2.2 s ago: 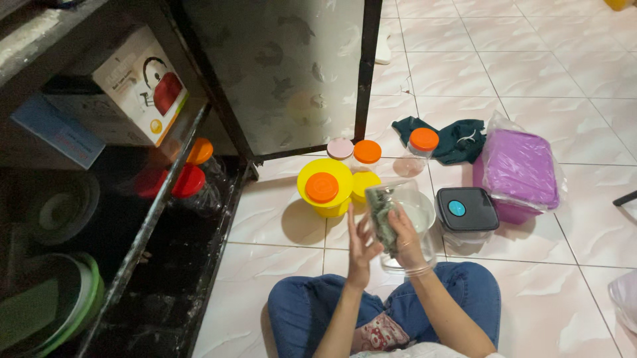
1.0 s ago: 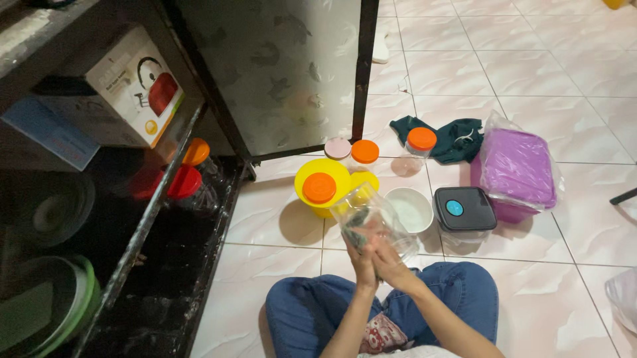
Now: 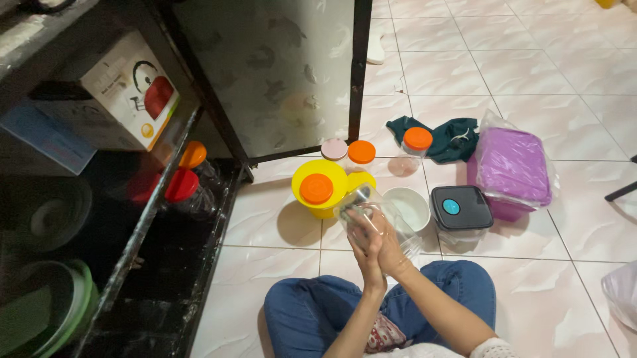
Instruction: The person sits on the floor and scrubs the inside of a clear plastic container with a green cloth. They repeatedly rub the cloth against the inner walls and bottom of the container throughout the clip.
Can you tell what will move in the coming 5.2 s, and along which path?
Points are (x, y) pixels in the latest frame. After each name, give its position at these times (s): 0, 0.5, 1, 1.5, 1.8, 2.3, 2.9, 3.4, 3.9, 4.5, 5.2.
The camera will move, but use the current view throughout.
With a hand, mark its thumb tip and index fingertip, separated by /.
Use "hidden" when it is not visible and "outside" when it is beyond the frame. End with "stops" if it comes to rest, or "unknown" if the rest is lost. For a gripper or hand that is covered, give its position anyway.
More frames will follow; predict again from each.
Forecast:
clear plastic jar: (378, 227) (397, 226) (384, 222) (388, 224) (372, 221) (400, 227) (378, 222) (395, 230) (386, 223) (378, 225) (386, 233)
green cloth: (358, 214) (379, 209) (361, 208) (364, 213) (369, 254) (397, 229) (386, 260) (364, 226) (404, 243) (351, 229) (415, 225)
left hand: (376, 241)/(351, 221) (387, 245)/(375, 211) (373, 236)/(361, 209) (378, 242)/(356, 213) (360, 238)/(368, 221) (375, 245)/(364, 219) (370, 235)/(351, 208) (386, 249)/(373, 217) (377, 239)/(356, 208) (367, 242)/(365, 224) (387, 269)/(355, 212)
right hand: (355, 234)/(351, 210) (385, 218)/(395, 190) (367, 233)/(355, 207) (361, 235)/(356, 205) (375, 258)/(367, 235) (410, 227)/(394, 208) (394, 250)/(382, 237) (369, 232)/(364, 213) (418, 240)/(401, 231) (362, 244)/(353, 225) (425, 224)/(421, 210)

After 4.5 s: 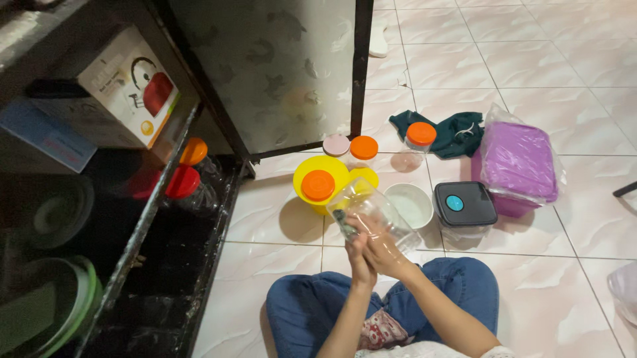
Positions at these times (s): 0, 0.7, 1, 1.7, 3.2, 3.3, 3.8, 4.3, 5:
clear plastic jar: (373, 220) (381, 228) (379, 242) (368, 243) (374, 246) (375, 246) (361, 233) (348, 224) (353, 223)
green cloth: (345, 225) (410, 220) (400, 221) (365, 253) (386, 238) (394, 229) (381, 237) (390, 250) (370, 246)
left hand: (362, 237)/(360, 219) (382, 265)/(349, 208) (394, 269)/(363, 215) (376, 253)/(354, 216) (388, 265)/(361, 221) (384, 263)/(359, 217) (367, 243)/(339, 208) (317, 227)/(314, 211) (332, 230)/(309, 210)
right hand: (356, 240)/(348, 220) (421, 218)/(417, 203) (405, 227)/(402, 212) (373, 268)/(362, 252) (386, 223)/(381, 210) (396, 219)/(391, 206) (383, 234)/(383, 214) (391, 256)/(403, 244) (387, 237)/(380, 234)

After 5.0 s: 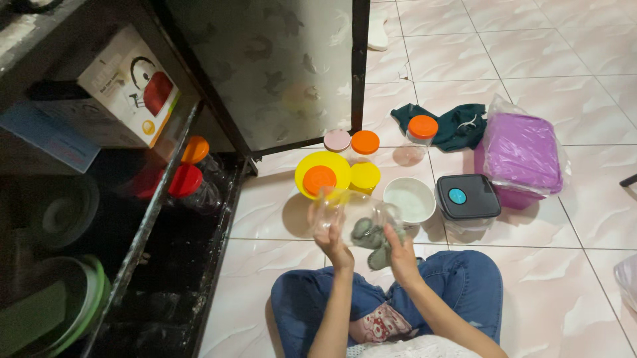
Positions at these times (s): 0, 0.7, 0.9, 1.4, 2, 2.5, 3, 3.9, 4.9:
clear plastic jar: (356, 219) (373, 232) (378, 234) (382, 238) (380, 234) (382, 236) (387, 239) (387, 231) (391, 235)
green cloth: (373, 242) (392, 250) (400, 246) (404, 247) (403, 254) (404, 254) (412, 246) (411, 254) (389, 257)
left hand: (335, 226)/(312, 207) (362, 250)/(348, 209) (361, 253)/(350, 205) (376, 260)/(364, 214) (367, 244)/(352, 205) (352, 233)/(342, 204) (374, 267)/(356, 214) (356, 235)/(339, 209) (380, 245)/(349, 213)
right hand: (390, 233)/(383, 230) (405, 234)/(395, 238) (413, 228)/(401, 231) (414, 228)/(402, 231) (409, 238)/(401, 241) (412, 244)/(407, 246) (417, 230)/(410, 234) (414, 250)/(410, 248) (400, 271)/(386, 244)

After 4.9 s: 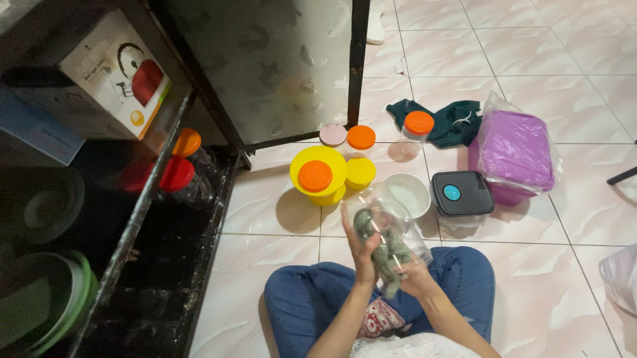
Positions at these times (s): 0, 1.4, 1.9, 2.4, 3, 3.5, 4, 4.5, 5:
clear plastic jar: (386, 229) (399, 237) (413, 247) (413, 243) (392, 226) (415, 243) (404, 229) stops
green cloth: (384, 251) (400, 233) (419, 254) (392, 243) (380, 223) (408, 235) (390, 217) (404, 220) (371, 215)
left hand: (376, 239)/(344, 206) (395, 250)/(346, 212) (399, 256)/(358, 214) (414, 261)/(363, 213) (403, 239)/(350, 202) (409, 264)/(374, 203) (414, 250)/(360, 201) (412, 246)/(361, 205) (412, 241)/(358, 207)
right hand: (395, 265)/(381, 238) (410, 233)/(389, 217) (429, 239)/(407, 230) (397, 260)/(392, 244) (385, 261)/(379, 236) (416, 231)/(398, 217) (388, 232)/(388, 212) (415, 229)/(400, 216) (373, 226)/(369, 199)

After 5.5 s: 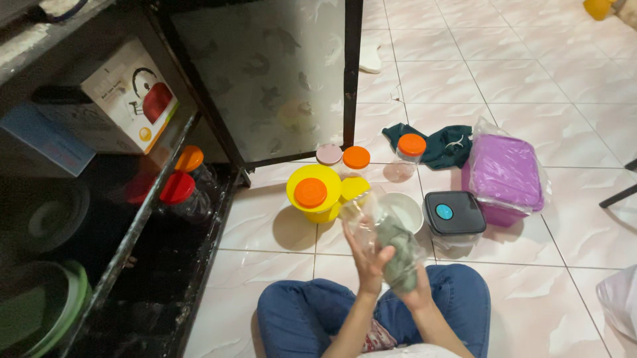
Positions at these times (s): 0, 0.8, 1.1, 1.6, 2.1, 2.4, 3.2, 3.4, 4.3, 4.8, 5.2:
clear plastic jar: (382, 235) (369, 228) (398, 243) (359, 223) (386, 232) (379, 231) (381, 232) (361, 226) (378, 233) (383, 240) (373, 237)
green cloth: (398, 253) (384, 264) (387, 227) (374, 257) (377, 220) (354, 222) (357, 228) (360, 249) (385, 238) (355, 235) (394, 257)
left hand: (389, 250)/(345, 218) (376, 245)/(335, 214) (405, 260)/(359, 220) (368, 239)/(324, 210) (390, 250)/(350, 211) (387, 248)/(341, 215) (376, 247)/(349, 218) (360, 247)/(340, 211) (373, 242)/(344, 217) (376, 246)/(351, 220) (362, 250)/(340, 217)
right hand: (399, 256)/(387, 244) (387, 271)/(382, 251) (389, 233)/(380, 222) (380, 263)/(374, 245) (379, 222)/(367, 212) (349, 233)/(348, 211) (363, 245)/(365, 220) (362, 258)/(358, 235) (395, 231)/(382, 224) (357, 249)/(351, 225) (398, 256)/(388, 243)

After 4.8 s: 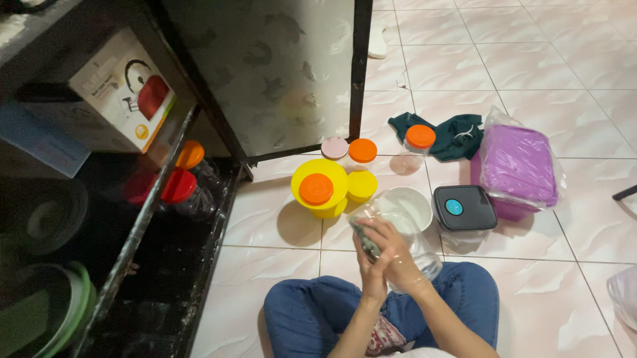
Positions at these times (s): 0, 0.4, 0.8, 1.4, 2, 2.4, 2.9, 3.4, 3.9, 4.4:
clear plastic jar: (396, 245) (385, 239) (404, 250) (374, 234) (383, 240) (401, 245) (390, 242) (410, 240) (389, 235) (410, 247)
green cloth: (366, 239) (406, 260) (386, 234) (379, 268) (388, 272) (409, 257) (379, 263) (412, 264) (401, 265) (385, 234)
left hand: (389, 251)/(362, 222) (375, 256)/(350, 219) (396, 264)/(373, 228) (370, 252)/(341, 219) (374, 259)/(345, 220) (390, 263)/(361, 220) (389, 261)/(353, 224) (383, 253)/(356, 214) (393, 251)/(352, 216) (426, 269)/(372, 225)
right hand: (369, 253)/(362, 229) (411, 259)/(400, 245) (384, 239)/(381, 228) (378, 279)/(372, 260) (385, 279)/(379, 264) (409, 262)/(401, 249) (379, 270)/(371, 251) (409, 267)/(407, 251) (409, 264)/(397, 250) (380, 248)/(381, 226)

